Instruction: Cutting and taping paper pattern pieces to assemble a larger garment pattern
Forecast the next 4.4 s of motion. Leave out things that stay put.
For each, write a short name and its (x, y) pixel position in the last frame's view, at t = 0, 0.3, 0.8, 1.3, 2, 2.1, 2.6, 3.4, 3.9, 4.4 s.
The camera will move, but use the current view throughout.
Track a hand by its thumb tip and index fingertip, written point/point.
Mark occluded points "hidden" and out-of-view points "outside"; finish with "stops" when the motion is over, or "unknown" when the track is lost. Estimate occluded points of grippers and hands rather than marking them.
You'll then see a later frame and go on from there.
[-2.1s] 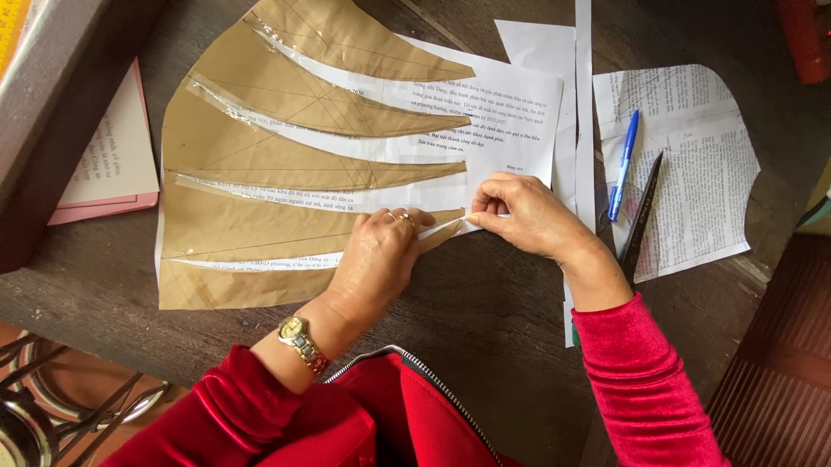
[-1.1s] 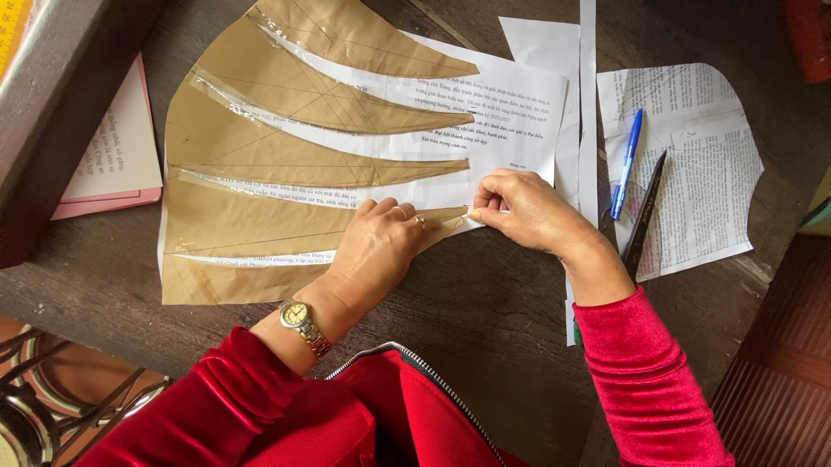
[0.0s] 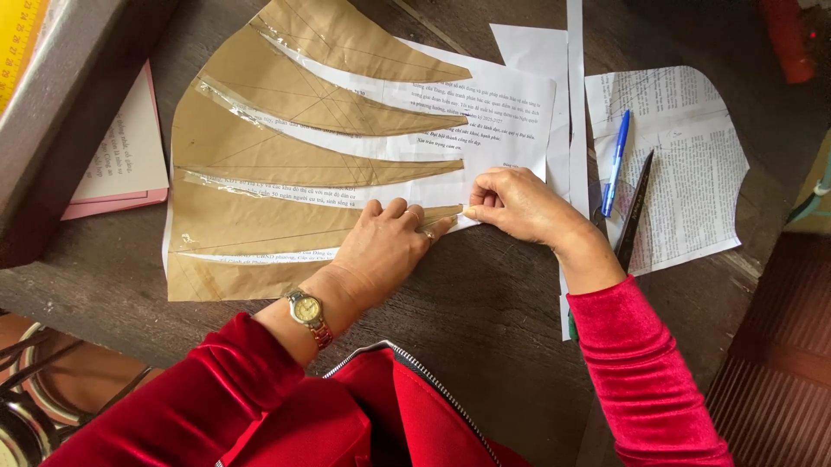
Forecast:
left hand: (421, 241)/(446, 226) (418, 238)/(448, 226) (421, 237)/(445, 227) (419, 237)/(421, 237) (375, 223)/(363, 225) (381, 219)/(375, 217) (371, 247)/(354, 240) (299, 263)/(285, 250) (283, 258)/(264, 256) (427, 273)/(439, 240)
right hand: (470, 211)/(478, 213) (471, 213)/(480, 214) (472, 212)/(481, 213) (451, 246)/(443, 218) (442, 249)/(438, 217) (443, 250)/(438, 218) (446, 250)/(438, 217) (452, 249)/(437, 218) (453, 248)/(435, 219) (463, 248)/(441, 213)

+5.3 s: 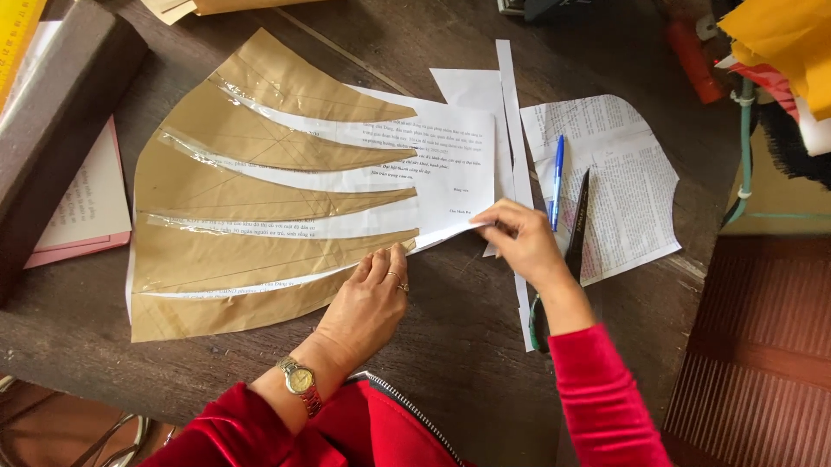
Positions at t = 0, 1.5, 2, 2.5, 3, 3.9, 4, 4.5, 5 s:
left hand: (393, 294)/(399, 264) (394, 292)/(401, 258) (392, 290)/(403, 257) (391, 274)/(400, 264) (209, 221)/(199, 192) (291, 292)/(283, 272) (312, 298)/(300, 281) (325, 293)/(313, 279) (276, 301)/(265, 293)
right hand: (479, 230)/(473, 222) (449, 247)/(442, 225) (416, 240)/(421, 225) stops

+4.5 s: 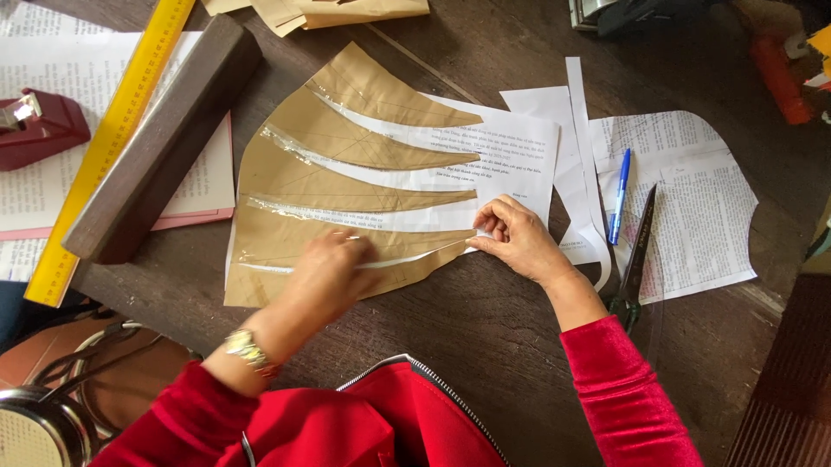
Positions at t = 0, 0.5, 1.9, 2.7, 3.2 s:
slashed brown paper pattern on white backing sheet: (382, 178) (383, 175) (386, 160) stops
left hand: (380, 276)/(370, 263) (336, 279)/(327, 270) (356, 235)/(378, 202) (450, 265)/(464, 249) (457, 267)/(465, 243)
right hand: (468, 243)/(476, 225) (468, 241)/(478, 224) (475, 226)/(479, 217) (480, 223)/(482, 208) (479, 225)/(483, 208)

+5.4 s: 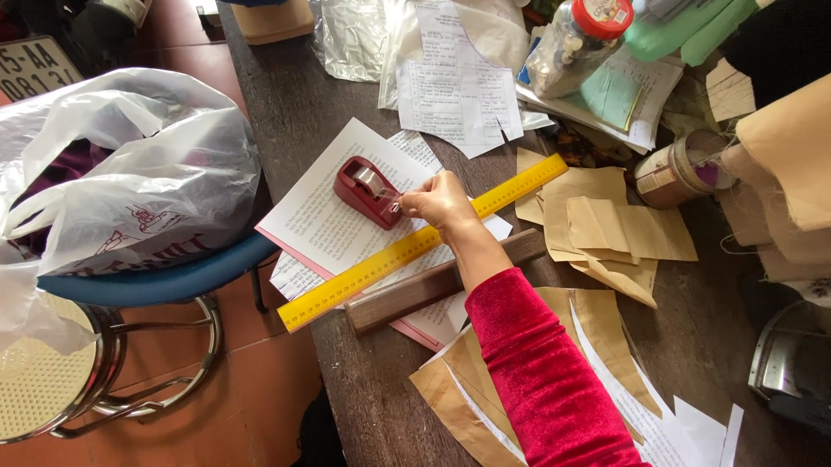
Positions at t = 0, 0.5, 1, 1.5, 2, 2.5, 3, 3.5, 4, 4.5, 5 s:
slashed brown paper pattern on white backing sheet: hidden hidden (557, 394) (512, 313) (560, 360) (564, 373) (561, 376) (560, 376) (556, 375) (561, 376) (570, 375)
small piece of clear tape: (391, 197) (397, 202) (408, 212) (503, 332) outside outside outside outside outside outside hidden
right hand: (397, 204)/(404, 205) (401, 208)/(405, 204) (405, 220)/(410, 219) (591, 283)/(594, 281) outside/(616, 461) outside outside/(592, 452) outside/(592, 456) outside/(606, 456) outside outside

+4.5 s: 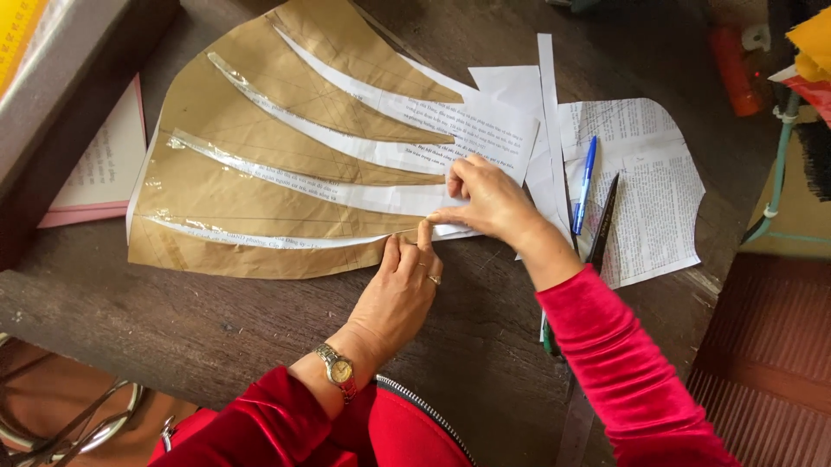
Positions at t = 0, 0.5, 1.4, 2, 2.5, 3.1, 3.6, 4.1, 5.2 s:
slashed brown paper pattern on white backing sheet: (327, 149) (334, 141) (347, 141) (344, 143) (340, 147) (355, 147) (344, 149) (340, 150) (331, 152)
left hand: (423, 276)/(428, 243) (403, 236)/(410, 214) (202, 143)/(135, 90) (193, 145)/(206, 146) (183, 144)/(194, 153) (284, 166)/(230, 87) (427, 250)/(425, 202) (418, 245)/(418, 219) (413, 234)/(410, 204)
right hand: (431, 220)/(453, 196) (446, 235)/(452, 203) (440, 228)/(443, 197) (444, 231)/(445, 197) (442, 219)/(458, 191) (488, 203)/(460, 202) (454, 208)/(455, 213) (443, 252)/(450, 217) (449, 246)/(454, 243)

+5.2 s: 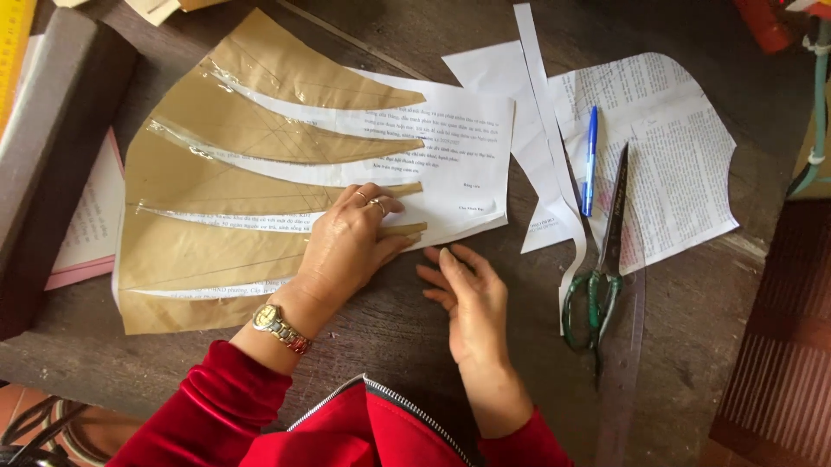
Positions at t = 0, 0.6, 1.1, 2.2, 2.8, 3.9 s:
slashed brown paper pattern on white backing sheet: (306, 175) (299, 177) (308, 185) (314, 230) (317, 233) (346, 185)
left hand: (404, 245)/(397, 215) (403, 235)/(393, 232) (410, 237)/(401, 234) (417, 240)/(416, 234) (419, 238)/(415, 236) (439, 235)/(439, 236)
right hand: (441, 253)/(451, 247) (410, 233)/(411, 231) (433, 238)/(430, 225) (442, 233)/(439, 221) (445, 233)/(445, 217) (559, 245)/(557, 245)

